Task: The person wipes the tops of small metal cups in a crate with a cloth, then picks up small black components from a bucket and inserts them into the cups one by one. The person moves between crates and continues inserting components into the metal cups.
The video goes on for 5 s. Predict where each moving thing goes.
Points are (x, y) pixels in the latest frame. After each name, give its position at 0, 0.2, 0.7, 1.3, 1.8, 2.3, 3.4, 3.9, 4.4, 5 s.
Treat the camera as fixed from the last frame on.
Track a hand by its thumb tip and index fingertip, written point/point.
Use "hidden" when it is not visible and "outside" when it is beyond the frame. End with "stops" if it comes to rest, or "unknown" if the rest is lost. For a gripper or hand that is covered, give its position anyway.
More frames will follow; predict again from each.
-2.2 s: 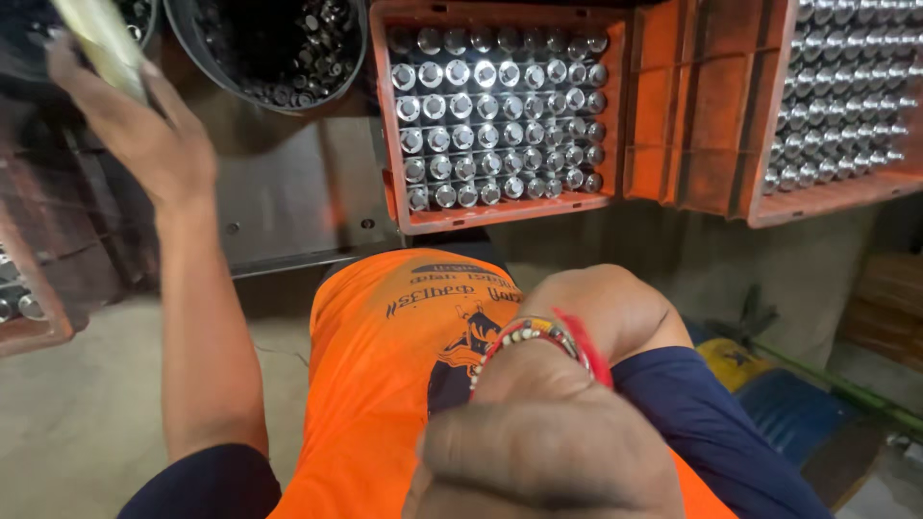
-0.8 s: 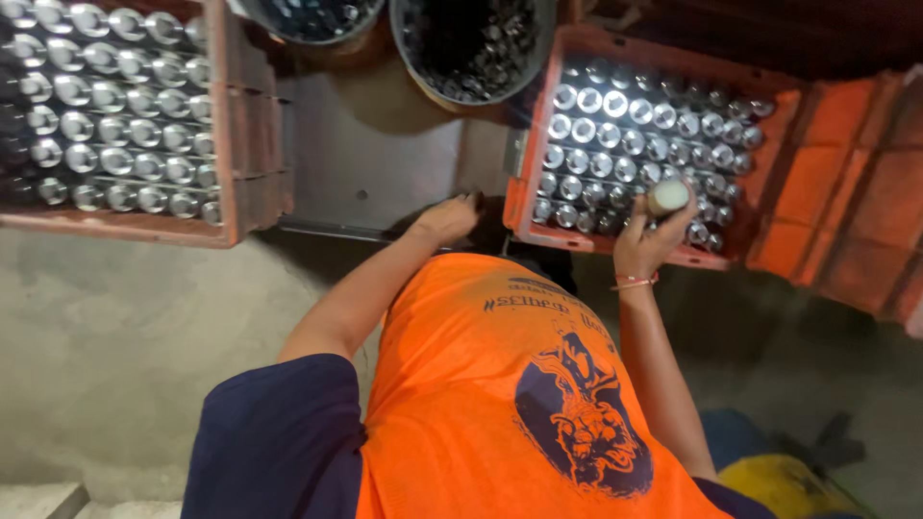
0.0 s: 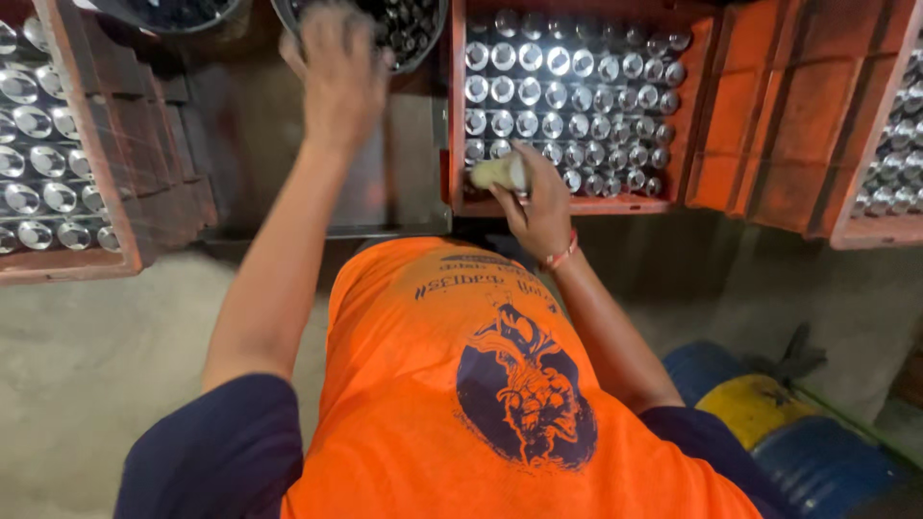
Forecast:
cream plastic cylinder tool: (499, 174) (517, 187) (571, 120) (594, 31) outside (601, 30) (571, 182) (585, 158) (590, 97) (629, 25)
left hand: (412, 65)/(390, 32) (470, 141)/(462, 146) (499, 176)/(493, 161) (518, 156)/(503, 140) (528, 150)/(506, 137) (524, 155)/(509, 119) (513, 167)/(498, 136) (518, 168)/(504, 130) (513, 168)/(495, 145) (513, 170)/(499, 142)
right hand: (497, 185)/(524, 144) (505, 195)/(525, 159) (535, 125)/(554, 84) (559, 20)/outside outside (578, 34)/outside (556, 192)/(566, 167) (570, 148)/(594, 124) (593, 72)/(632, 13) outside

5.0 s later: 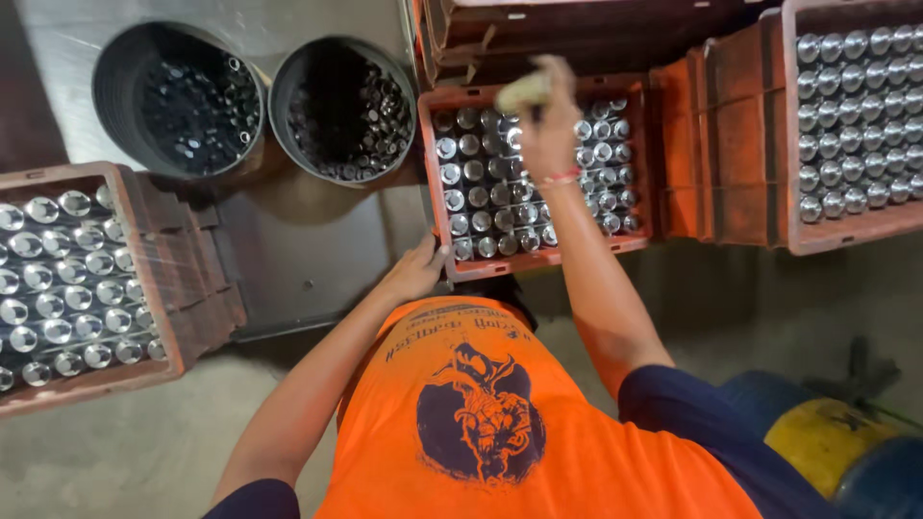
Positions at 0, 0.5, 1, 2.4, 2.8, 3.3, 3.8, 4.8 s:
cream plastic cylinder tool: (524, 94) (523, 127) (576, 164) (578, 200) (553, 164) (586, 91) (612, 98) (569, 212)
left hand: (464, 230)/(454, 207) (463, 228)/(452, 210) (458, 232)/(449, 209) (451, 235)/(440, 233) (450, 232)/(443, 222) (454, 230)/(443, 227) (454, 230)/(446, 211) (444, 237)/(433, 237)
right hand: (514, 74)/(542, 18) (521, 101)/(543, 40) (548, 159)/(582, 120) (561, 196)/(587, 162) (548, 151)/(556, 119) (556, 67)/(608, 15) (577, 81)/(614, 32) (578, 202)/(611, 168)

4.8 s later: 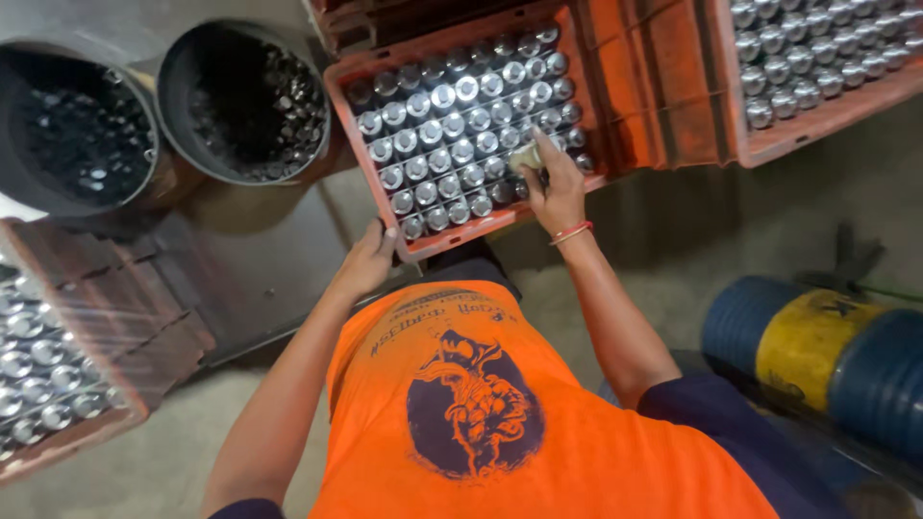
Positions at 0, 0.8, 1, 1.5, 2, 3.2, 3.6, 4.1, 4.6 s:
cream plastic cylinder tool: (528, 159) (552, 154) (584, 121) (551, 58) (512, 43) (593, 109) (588, 158) (602, 142) (596, 84)
right hand: (536, 146)/(563, 101) (559, 137)/(599, 91) (566, 110)/(610, 57) (537, 54)/outside (529, 18)/outside (587, 105)/(618, 59) (589, 151)/(607, 128) (595, 128)/(633, 82) (595, 70)/(638, 10)

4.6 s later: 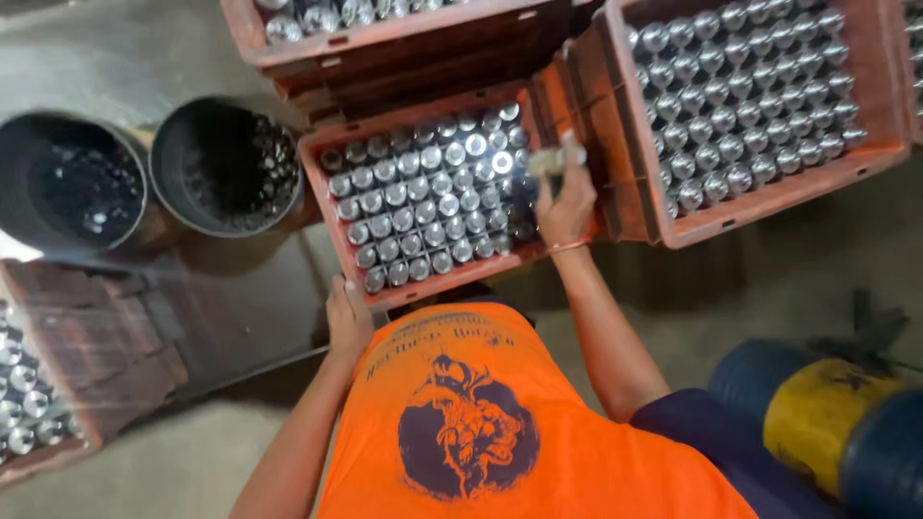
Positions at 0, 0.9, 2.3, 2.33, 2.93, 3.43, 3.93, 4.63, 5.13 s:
cream plastic cylinder tool: (554, 160) (517, 105) (250, 121) stops
orange crate of metal cups: (428, 195) (428, 195) (443, 180) (445, 177) (437, 223) (451, 219) (432, 264) (315, 287) (41, 308)
left hand: (354, 262)/(356, 266) (360, 259)/(354, 258) (368, 230)/(343, 238) (369, 230)/(344, 239) (368, 286)/(355, 300) (376, 271)/(367, 285) (348, 285)/(338, 295) (176, 320)/(183, 335) outside
right hand: (538, 153)/(568, 107) (490, 98)/(523, 35) (546, 205)/(535, 222) (547, 206)/(535, 222) (507, 146)/(508, 172) (509, 164)/(548, 165) (477, 203)/(486, 217) (372, 211)/(382, 214) (142, 230)/(173, 226)

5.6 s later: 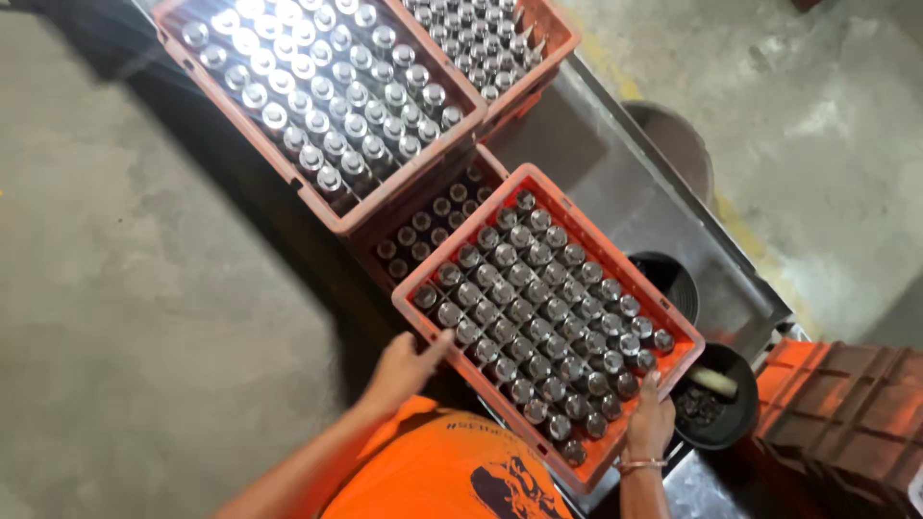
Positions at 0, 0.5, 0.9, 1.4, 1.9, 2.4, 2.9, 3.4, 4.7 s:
orange crate of metal cups: (545, 320) (499, 276) (494, 271) (462, 254) hidden hidden hidden hidden hidden
left hand: (446, 338)/(432, 349) (412, 293)/(394, 300) (403, 288)/(391, 307) (422, 321)/(413, 323) outside outside outside outside outside
right hand: (654, 372)/(641, 365) (606, 331)/(588, 329) (602, 323)/(587, 318) (577, 489)/(578, 482) outside outside outside outside outside

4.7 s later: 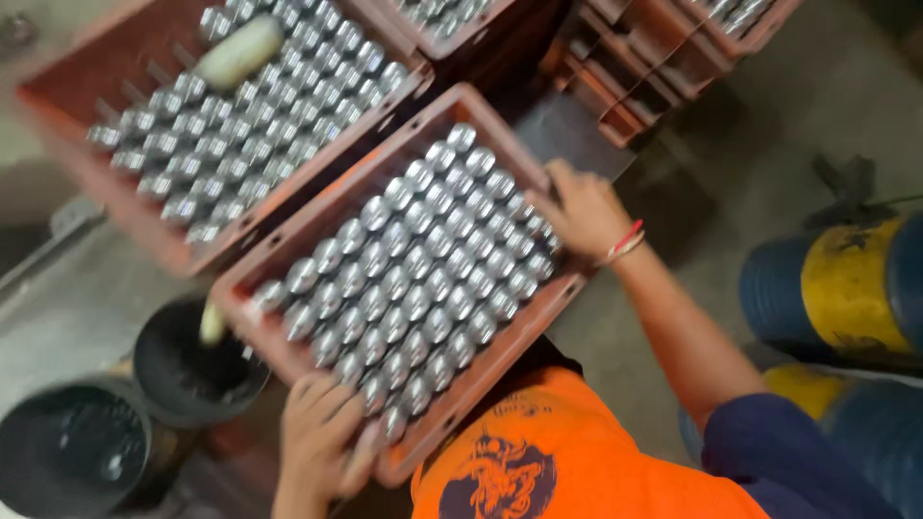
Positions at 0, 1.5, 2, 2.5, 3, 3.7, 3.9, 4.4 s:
stack of orange crates of metal cups: (404, 281) (470, 182) (470, 182) (470, 182) hidden hidden hidden hidden
stack of orange crates of metal cups: (738, 17) outside (636, 57) (572, 108) (577, 94) (552, 47) stops
left hand: (370, 427)/(361, 407) (685, 79)/(643, 47) (623, 155)/(580, 128) (548, 188)/(515, 166) (637, 70)/(603, 39) outside outside outside
right hand: (534, 197)/(550, 179) outside (760, 14)/(778, 27) (711, 59)/(719, 78) outside outside outside outside

